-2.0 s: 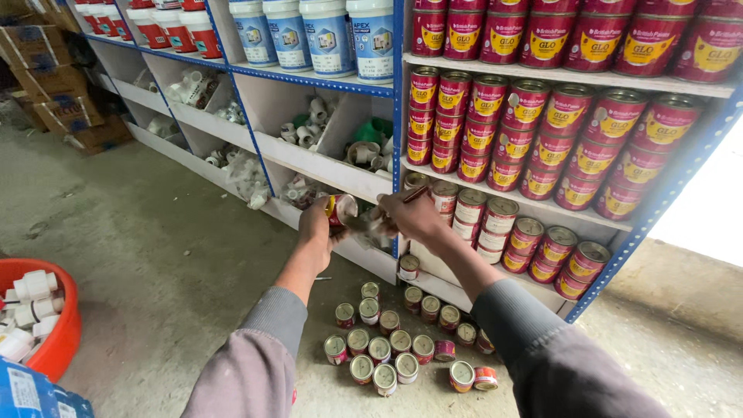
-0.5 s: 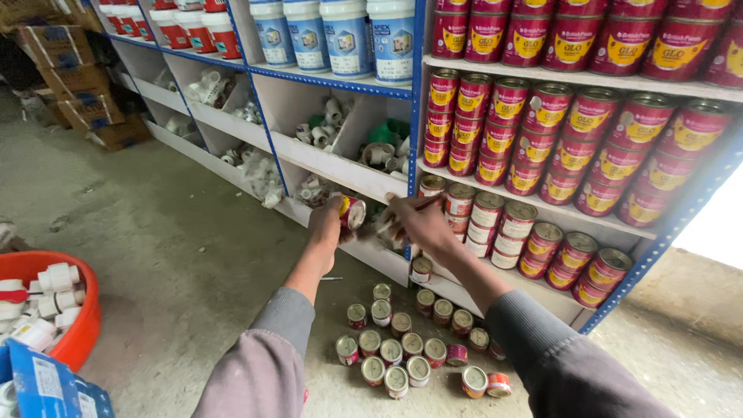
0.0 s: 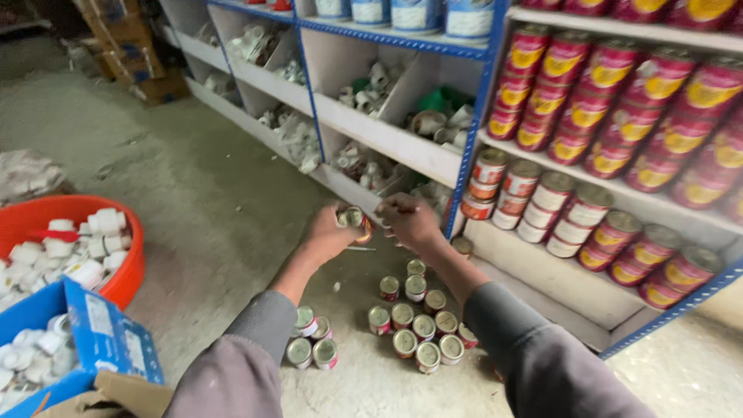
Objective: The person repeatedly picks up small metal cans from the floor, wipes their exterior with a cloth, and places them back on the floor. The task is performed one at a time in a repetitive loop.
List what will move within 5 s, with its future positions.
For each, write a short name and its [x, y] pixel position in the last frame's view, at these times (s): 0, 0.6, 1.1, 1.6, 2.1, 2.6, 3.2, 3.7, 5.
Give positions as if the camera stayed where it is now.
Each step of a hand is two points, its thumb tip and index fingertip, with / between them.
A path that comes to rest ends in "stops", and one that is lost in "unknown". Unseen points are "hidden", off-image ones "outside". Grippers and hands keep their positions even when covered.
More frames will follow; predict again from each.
paintbrush with red-brown handle: [392, 210] [335, 321] [343, 317] [413, 289] [427, 269] [419, 219] [486, 179] [477, 186] [450, 189]
small red can with yellow logo: [353, 222] [319, 335] hidden hidden hidden hidden hidden hidden hidden
small maroon can with white label: [416, 288] [416, 288] [416, 288] [416, 288] [416, 288] [400, 223] [403, 209] stops
left hand: [367, 228]/[354, 210] [324, 351]/[321, 325] [322, 351]/[321, 328] [388, 315]/[388, 283] [391, 304]/[394, 297] [408, 246]/[403, 222] [403, 235]/[407, 199] [402, 232]/[410, 200] [401, 225]/[414, 198]
right hand: [386, 207]/[383, 207] [329, 323]/[326, 319] [336, 324]/[332, 319] [401, 291]/[397, 286] [409, 297]/[415, 292] [399, 225]/[415, 220] [487, 150]/[460, 180] [469, 189]/[462, 211] [441, 181]/[452, 206]

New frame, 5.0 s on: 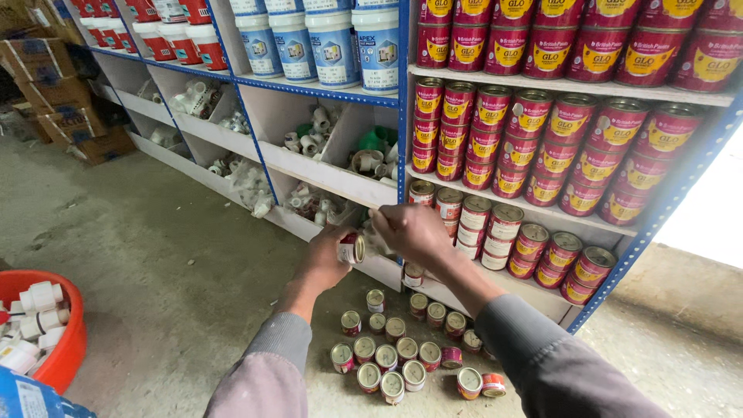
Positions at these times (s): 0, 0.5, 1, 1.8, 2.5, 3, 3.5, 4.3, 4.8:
paintbrush with red-brown handle: [381, 225] [390, 215] [413, 204] [398, 198] [402, 205] [401, 204] [402, 200] [391, 192] [383, 212]
small maroon can with white label: [351, 248] [353, 245] [358, 241] [357, 239] [360, 239] [359, 235] [354, 230] [338, 216] [338, 222]
left hand: [347, 262]/[357, 235] [352, 259]/[358, 228] [361, 259]/[362, 229] [367, 253]/[360, 224] [372, 252]/[363, 221] [372, 249]/[362, 220] [373, 240]/[356, 218] [336, 207]/[340, 215] [332, 204]/[336, 217]
right hand: [372, 219]/[385, 240] [380, 203]/[391, 234] [409, 189]/[398, 213] [402, 174]/[385, 202] [398, 183]/[388, 208] [407, 180]/[390, 207] [419, 176]/[400, 195] [403, 172]/[385, 191] [376, 196]/[365, 217]

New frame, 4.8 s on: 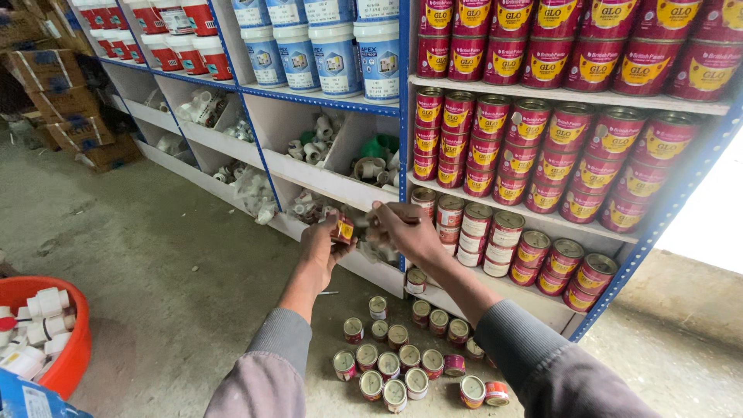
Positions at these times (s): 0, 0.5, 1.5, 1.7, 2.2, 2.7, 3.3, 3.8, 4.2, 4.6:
paintbrush with red-brown handle: [385, 219] [374, 236] [383, 216] [385, 225] [385, 207] [386, 227] [398, 213] [372, 237] [383, 224] [382, 219]
left hand: [335, 211]/[340, 224] [323, 209]/[329, 225] [340, 210]/[339, 224] [328, 213]/[334, 226] [334, 205]/[337, 220] [339, 208]/[341, 223] [322, 210]/[325, 227] [317, 209]/[327, 229] [324, 210]/[334, 233] [325, 213]/[330, 231]
right hand: [378, 204]/[367, 224] [374, 204]/[363, 229] [386, 195]/[373, 211] [389, 196]/[374, 223] [397, 186]/[379, 206] [389, 203]/[374, 223] [402, 189]/[382, 213] [381, 205]/[367, 228] [372, 203]/[363, 221] [393, 189]/[372, 211]

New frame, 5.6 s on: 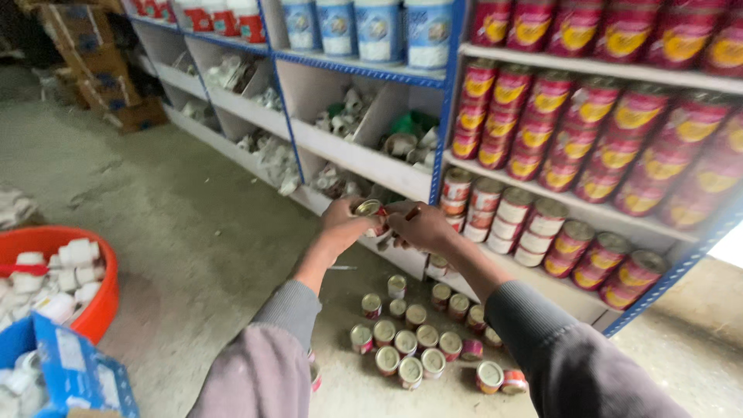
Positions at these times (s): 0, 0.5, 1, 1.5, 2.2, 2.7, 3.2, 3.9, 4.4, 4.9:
paintbrush with red-brown handle: [401, 217] [342, 294] [336, 335] [341, 330] [367, 297] [412, 205] [444, 194] [430, 215] [435, 203] [426, 201]
small maroon can with white label: [370, 215] [321, 298] [329, 351] [325, 355] [325, 355] hidden hidden hidden hidden hidden
small red can with white panel: [361, 339] [361, 339] hidden hidden [355, 309] [385, 222] [385, 220] [390, 220] [390, 215] [388, 212]
left hand: [388, 214]/[368, 202] [325, 315]/[319, 288] [323, 355]/[326, 337] [327, 353]/[328, 341] [345, 329]/[345, 318] [388, 246]/[380, 201] [395, 238]/[386, 208] [381, 234]/[387, 206] [373, 225]/[392, 199] [371, 223]/[383, 196]
right hand: [383, 214]/[391, 238] [326, 301]/[338, 314] [334, 337]/[329, 342] [339, 337]/[339, 342] [366, 310]/[377, 320] [402, 199]/[399, 205] [440, 182]/[431, 191] [417, 204]/[429, 232] [426, 189]/[426, 220] [412, 184]/[416, 211]

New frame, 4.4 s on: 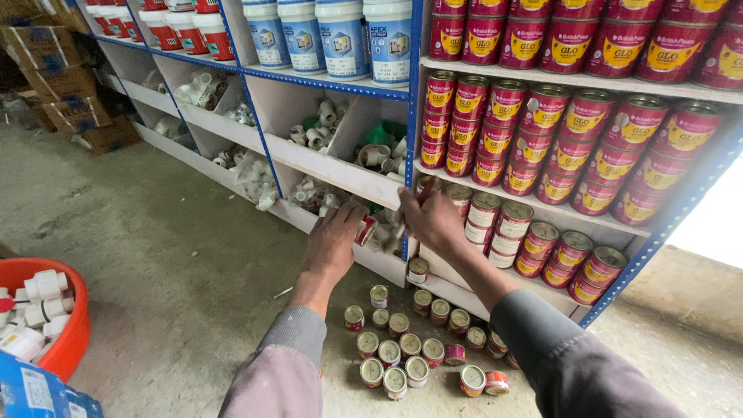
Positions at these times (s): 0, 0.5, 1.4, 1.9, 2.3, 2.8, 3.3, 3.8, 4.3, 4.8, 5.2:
paintbrush with red-brown handle: [406, 215] [396, 213] [397, 207] [387, 202] [396, 212] [401, 210] [407, 188] [407, 184] [405, 191] [414, 190] [417, 208]
small red can with white panel: [363, 229] [361, 226] [351, 219] [356, 224] [354, 216] [351, 220] [356, 219] [360, 219] [365, 218] [355, 213] [350, 206]
left hand: [347, 240]/[366, 212] [346, 238]/[356, 210] [358, 236]/[349, 213] [362, 236]/[356, 211] [360, 233]/[350, 205] [358, 236]/[350, 209] [369, 233]/[357, 210] [360, 233]/[356, 207] [366, 230]/[360, 207] [372, 225]/[354, 204] [363, 208]/[349, 209]
right hand: [396, 201]/[399, 231] [380, 198]/[387, 224] [390, 182]/[382, 204] [383, 181]/[381, 209] [385, 199]/[393, 229] [389, 196]/[399, 210] [404, 176]/[398, 196] [412, 158]/[396, 180] [410, 167]/[398, 186] [420, 174]/[406, 190] [410, 191]/[401, 206]

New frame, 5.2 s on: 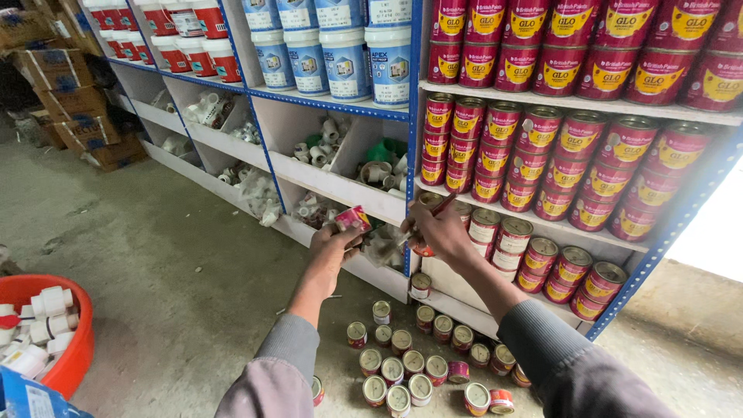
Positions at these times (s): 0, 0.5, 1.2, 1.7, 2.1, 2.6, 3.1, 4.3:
paintbrush with red-brown handle: [418, 224] [405, 207] [396, 224] [389, 212] [393, 215] [390, 213] [391, 228] [398, 228]
left hand: [364, 224]/[351, 224] [339, 216]/[344, 223] [336, 207]/[341, 221] [325, 208]/[339, 219] [333, 209]/[339, 226] [329, 212]/[341, 226] [335, 205]/[338, 223] [338, 211]/[347, 227]
right hand: [411, 207]/[402, 222] [415, 190]/[398, 207] [394, 202]/[383, 225] [394, 197]/[384, 213] [397, 198]/[384, 213] [392, 195]/[379, 207] [382, 209]/[378, 229] [387, 217]/[384, 231]

